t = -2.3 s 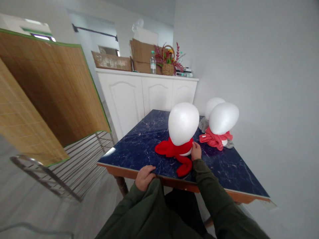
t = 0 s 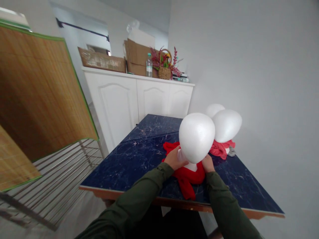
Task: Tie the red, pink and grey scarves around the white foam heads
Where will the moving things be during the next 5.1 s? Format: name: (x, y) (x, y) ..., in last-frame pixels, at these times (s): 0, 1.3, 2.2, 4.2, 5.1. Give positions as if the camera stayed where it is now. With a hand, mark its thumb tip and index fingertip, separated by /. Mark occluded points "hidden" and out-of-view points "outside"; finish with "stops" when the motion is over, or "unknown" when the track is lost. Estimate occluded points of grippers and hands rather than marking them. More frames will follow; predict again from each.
white foam head: (196, 138) (146, 113) stops
white foam head: (226, 127) (226, 127) (226, 127) (224, 127) (193, 123)
red scarf: (185, 175) (160, 174) (159, 175) (159, 168) (161, 174)
pink scarf: (221, 149) (221, 149) (221, 149) (213, 147) (184, 148)
left hand: (187, 164)/(184, 148) (147, 130)/(141, 126) (164, 143)/(159, 140) (169, 149)/(168, 146) (178, 161)/(176, 140)
right hand: (198, 154)/(197, 152) (160, 170)/(154, 160) (161, 169)/(155, 160) (225, 150)/(225, 151) (194, 150)/(192, 150)

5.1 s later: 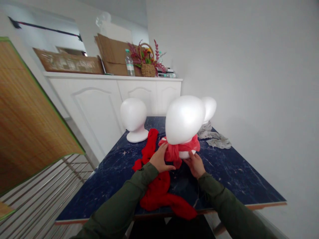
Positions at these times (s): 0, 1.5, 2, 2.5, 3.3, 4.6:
white foam head: (184, 121) (190, 138) (192, 136) (223, 125) (134, 134) (113, 130)
pink scarf: (178, 150) (187, 172) (173, 160) (161, 149) (171, 162) (160, 161)
left hand: (174, 166)/(169, 143) (161, 134)/(160, 128) unknown
right hand: (189, 151)/(188, 151) (202, 151)/(197, 149) (202, 152)/(196, 152) (207, 146)/(200, 146) (176, 164)/(177, 152) (177, 166)/(171, 169)

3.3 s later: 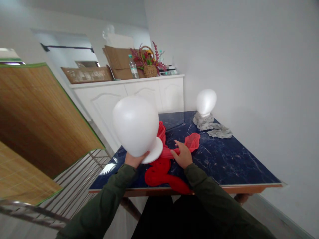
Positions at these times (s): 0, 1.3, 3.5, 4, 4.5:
white foam head: (137, 127) (122, 126) stops
white foam head: (206, 103) (206, 103) hidden hidden (192, 103)
pink scarf: (170, 151) (161, 150) (159, 141) stops
grey scarf: (209, 125) (209, 125) hidden hidden (181, 127)
left hand: (147, 153)/(140, 143) (135, 143)/(124, 140) (188, 160)/(189, 153) (187, 159)/(189, 153) (184, 148)/(178, 136)
right hand: (173, 151)/(175, 141) (174, 153)/(169, 156) unknown

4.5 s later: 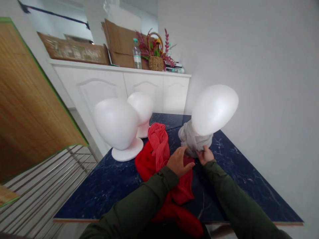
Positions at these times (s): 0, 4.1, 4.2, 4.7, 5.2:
white foam head: (213, 112) (76, 165) stops
grey scarf: (194, 139) (179, 168) (175, 161) (176, 157) (175, 157)
left hand: (194, 165)/(188, 148) (200, 185)/(203, 170) (195, 176)/(192, 156) (189, 170)/(192, 158) (189, 169)/(192, 159)
right hand: (202, 144)/(200, 143) (192, 156)/(184, 163) (193, 155)/(184, 160) (185, 164)/(184, 163) (186, 167)/(186, 163)

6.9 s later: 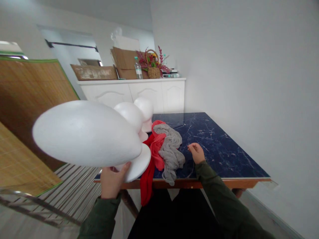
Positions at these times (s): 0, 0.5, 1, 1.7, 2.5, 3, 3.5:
white foam head: (91, 135) (205, 128) (210, 130) stops
grey scarf: (171, 149) (171, 149) (171, 149) (168, 155) (189, 179) (208, 186) (187, 178)
left hand: (131, 162)/(122, 159) (189, 162)/(181, 142) (165, 159)/(162, 153) (170, 168)/(172, 156) (171, 153)/(175, 146) (178, 143)/(179, 143) (182, 150)/(185, 148)
right hand: (187, 145)/(189, 146) (199, 150)/(204, 140) (203, 154)/(215, 150) (171, 155)/(170, 158) (208, 189)/(205, 196) (224, 195)/(221, 188) unknown

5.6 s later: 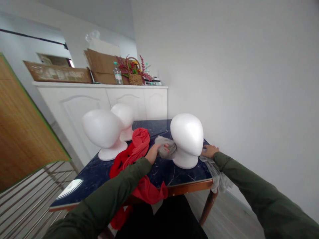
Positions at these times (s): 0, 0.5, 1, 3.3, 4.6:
white foam head: (187, 137) (187, 137) (187, 137) (189, 116) (185, 116)
pink scarf: (138, 153) (138, 153) (138, 153) (138, 153) (165, 153)
grey scarf: (169, 149) (193, 169) (179, 171) (185, 132) (179, 131)
left hand: (162, 144)/(169, 148) (179, 163)/(184, 164) unknown
right hand: (200, 150)/(204, 147) (197, 163)/(195, 164) (187, 159)/(180, 159) (193, 134)/(195, 134) (169, 142)/(167, 144)

